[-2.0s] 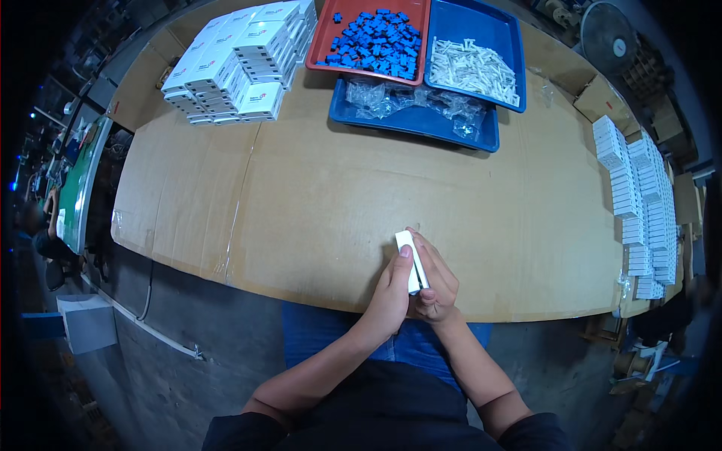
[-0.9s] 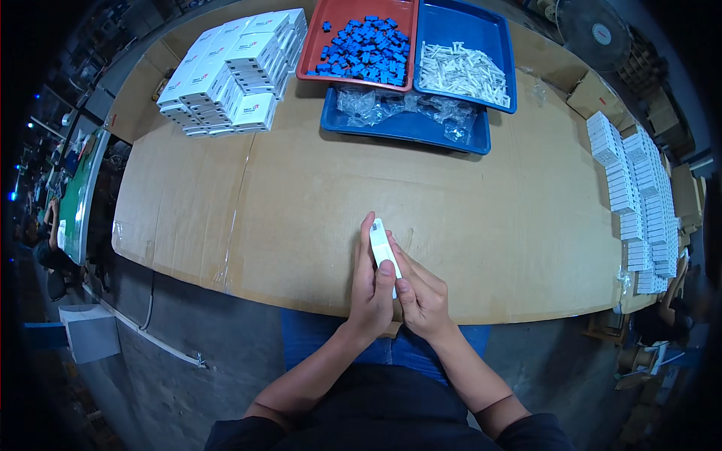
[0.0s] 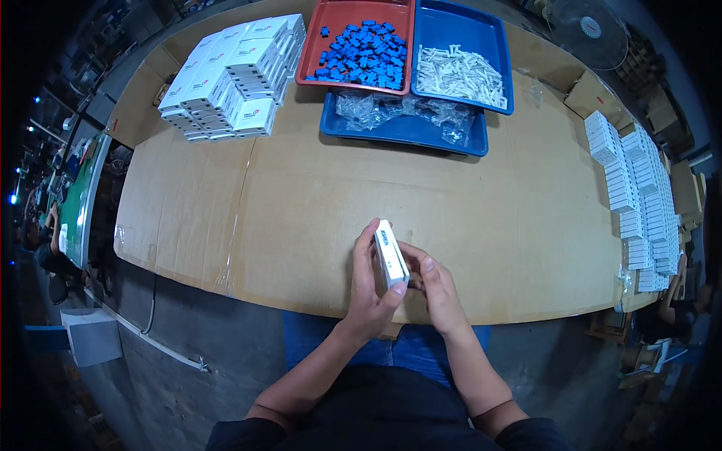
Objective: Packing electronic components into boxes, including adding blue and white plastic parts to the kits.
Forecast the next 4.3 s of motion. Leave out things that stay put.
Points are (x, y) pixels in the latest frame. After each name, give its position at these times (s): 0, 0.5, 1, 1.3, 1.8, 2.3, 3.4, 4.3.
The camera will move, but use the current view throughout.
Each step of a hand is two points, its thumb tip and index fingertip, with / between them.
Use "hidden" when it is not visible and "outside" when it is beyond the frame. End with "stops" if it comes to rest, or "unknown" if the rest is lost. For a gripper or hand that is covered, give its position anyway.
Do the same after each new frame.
white square electronic component base: (389, 254) (379, 274) (375, 280) (376, 282) (380, 275) (390, 293) (399, 319) (391, 273)
white square cover plate: (399, 251) (388, 271) (385, 276) (386, 277) (391, 272) (405, 294) (416, 323) (403, 270)
left hand: (402, 278)/(372, 221) (394, 309)/(370, 233) (365, 304)/(369, 244) (367, 302)/(372, 249) (377, 298)/(376, 240) (376, 260)/(417, 256) (386, 282)/(428, 292) (387, 262)/(400, 251)
right hand: (420, 257)/(398, 245) (381, 283)/(384, 248) (384, 288)/(379, 258) (387, 289)/(379, 261) (394, 282)/(384, 269) (393, 327)/(406, 267) (397, 363)/(418, 299) (407, 304)/(410, 270)

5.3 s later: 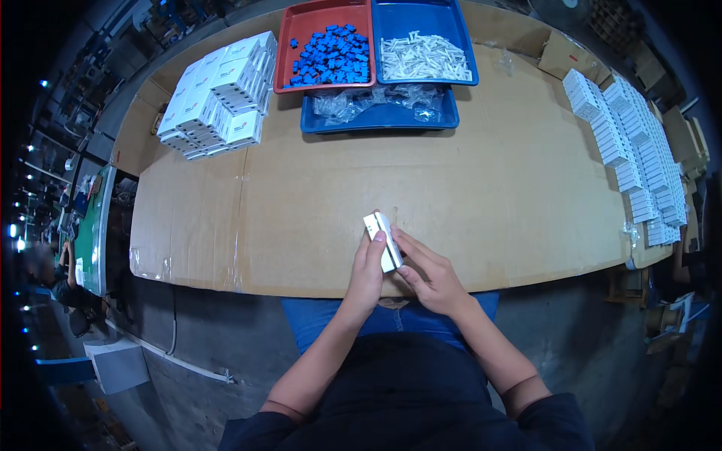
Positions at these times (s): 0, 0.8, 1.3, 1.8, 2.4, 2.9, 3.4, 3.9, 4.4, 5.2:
white square electronic component base: (380, 242) (371, 234) (376, 244) (390, 242) (373, 259) (373, 266) (361, 243) (386, 264) (400, 242) (375, 237)
white square cover plate: (390, 239) (383, 240) (390, 240) (400, 238) (380, 253) (384, 260) (380, 244) (401, 264) (412, 239) (385, 232)
left hand: (376, 231)/(385, 221) (361, 248)/(363, 202) (374, 254)/(378, 205) (402, 274)/(364, 204) (392, 288)/(361, 222) (370, 287)/(365, 230) (378, 276)/(351, 208) (369, 235)/(410, 234) (375, 244)/(397, 225) (378, 234)/(374, 217)
right hand: (403, 264)/(397, 235) (382, 271)/(384, 233) (397, 269)/(395, 233) (405, 238)/(390, 227) (373, 263)/(376, 231) (382, 272)/(379, 238) (392, 255)/(388, 224) (386, 299)/(390, 239) (411, 273)/(406, 219) (395, 260)/(392, 231)

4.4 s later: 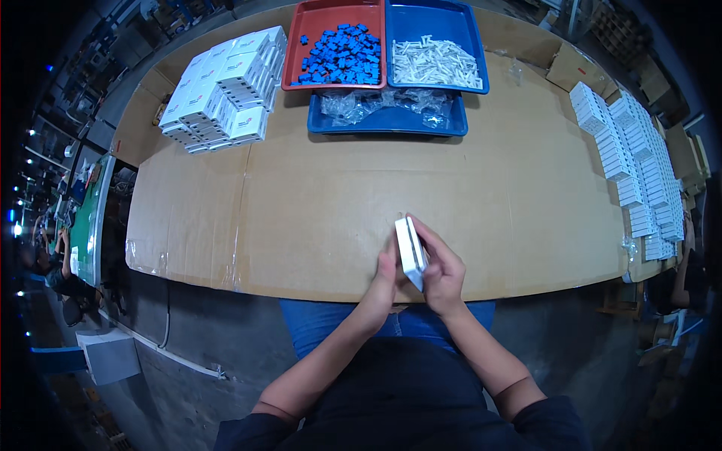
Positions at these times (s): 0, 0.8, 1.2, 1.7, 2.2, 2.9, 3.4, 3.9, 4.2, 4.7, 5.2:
white square electronic component base: (406, 250) (381, 243) (381, 246) (377, 244) (391, 247) (371, 248) (368, 251) (382, 256) (373, 262) (368, 273) (369, 249)
white square cover plate: (419, 248) (391, 239) (390, 242) (387, 240) (402, 244) (382, 250) (383, 249) (394, 253) (380, 258) (382, 273) (385, 258)
left hand: (381, 251)/(403, 232) (384, 241)/(379, 223) (382, 240)/(384, 228) (377, 240)/(386, 231) (399, 277)/(372, 210) (361, 265)/(370, 217) (359, 265)/(371, 218) (385, 283)/(358, 218) (382, 280)/(356, 225) (362, 291)/(365, 238) (357, 252)/(378, 223)
right hand: (417, 283)/(413, 228) (399, 268)/(398, 239) (397, 269)/(396, 243) (395, 269)/(394, 244) (401, 250)/(392, 240) (382, 279)/(386, 242) (386, 277)/(389, 243) (392, 253)/(382, 239) (376, 270)/(377, 239) (376, 278)/(376, 246) (386, 290)/(396, 229)

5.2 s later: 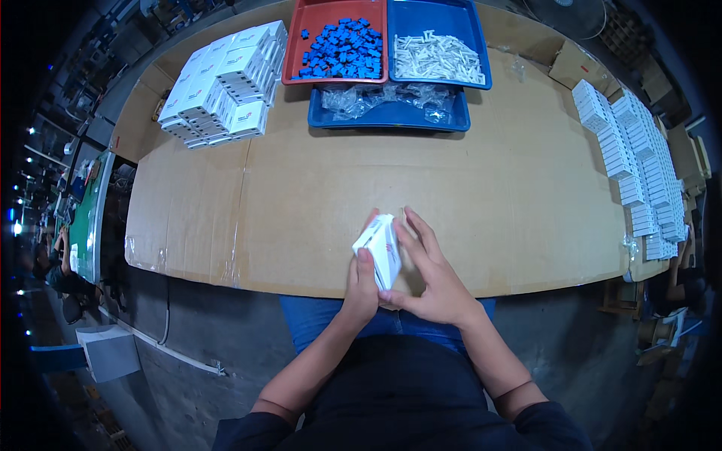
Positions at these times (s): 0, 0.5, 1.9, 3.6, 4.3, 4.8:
white square electronic component base: (368, 242) (386, 269) (373, 250) (367, 249) (379, 250) (366, 269)
white square cover plate: (385, 253) (403, 270) (383, 248) (380, 255) (391, 245) (376, 266)
left hand: (356, 246)/(377, 216) (372, 239)/(411, 239) (371, 243)/(383, 238) (361, 267)/(359, 217) (395, 288)/(356, 213) (371, 297)/(358, 232)
right hand: (386, 285)/(396, 223) (387, 302)/(395, 241) (392, 274)/(392, 246) (383, 280)/(384, 243) (380, 261)/(377, 233) (370, 278)/(373, 239)

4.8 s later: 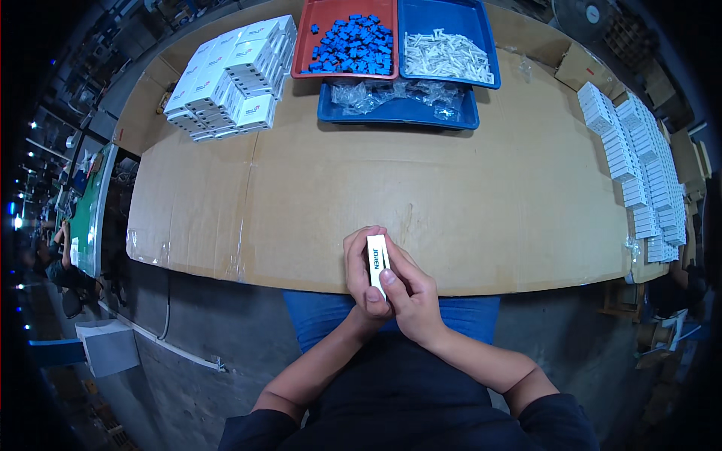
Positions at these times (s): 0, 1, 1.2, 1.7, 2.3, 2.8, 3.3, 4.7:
white square electronic component base: (377, 265) (387, 262) (393, 265) (405, 242) (380, 240) (380, 245) (404, 235) (390, 241)
white square cover plate: (387, 262) (406, 260) (413, 265) (418, 238) (392, 237) (392, 241) (415, 232) (401, 240)
left hand: (383, 292)/(369, 227) (373, 236)/(411, 237) (380, 236)/(418, 237) (417, 261)/(411, 232) (380, 235)/(389, 224) (378, 235)/(397, 239) (416, 268)/(386, 198) (397, 266)/(370, 203)
right hand: (381, 273)/(385, 235) (396, 294)/(403, 227) (395, 301)/(407, 233) (431, 259)/(416, 215) (400, 265)/(400, 234) (402, 265)/(399, 238) (418, 238)/(408, 226) (409, 243)/(396, 226)

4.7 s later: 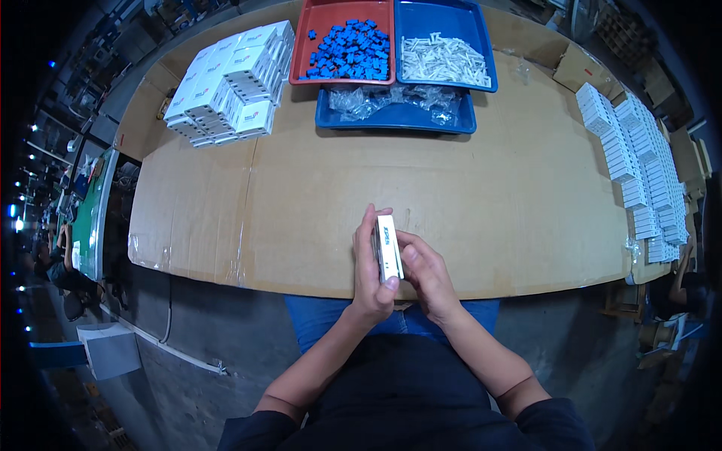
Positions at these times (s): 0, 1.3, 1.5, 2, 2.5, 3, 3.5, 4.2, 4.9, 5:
white square electronic component base: (387, 248) (385, 260) (394, 273) (403, 273) (371, 243) (365, 229) (368, 218) stops
white square cover plate: (397, 247) (397, 257) (408, 273) (421, 259) (431, 226) (425, 226) (421, 209) stops
small clear plastic bag: hidden hidden hidden hidden hidden hidden hidden (363, 127) (404, 229) (389, 224)
left hand: (393, 273)/(367, 211) (361, 238)/(395, 225) (376, 237)/(417, 240) (376, 238)/(419, 247) (358, 241)/(356, 212) (377, 255)/(355, 207) (380, 243)/(356, 199) (344, 213)/(337, 197) (388, 211)/(391, 209) (382, 212)/(384, 212)
right hand: (405, 250)/(393, 232) (391, 292)/(405, 221) (391, 307)/(398, 236) (419, 285)/(415, 230) (435, 242)/(446, 228) (419, 252)/(427, 235) (369, 114)/(366, 108) (373, 118)/(376, 120) (408, 212)/(409, 208) (409, 204)/(410, 198)

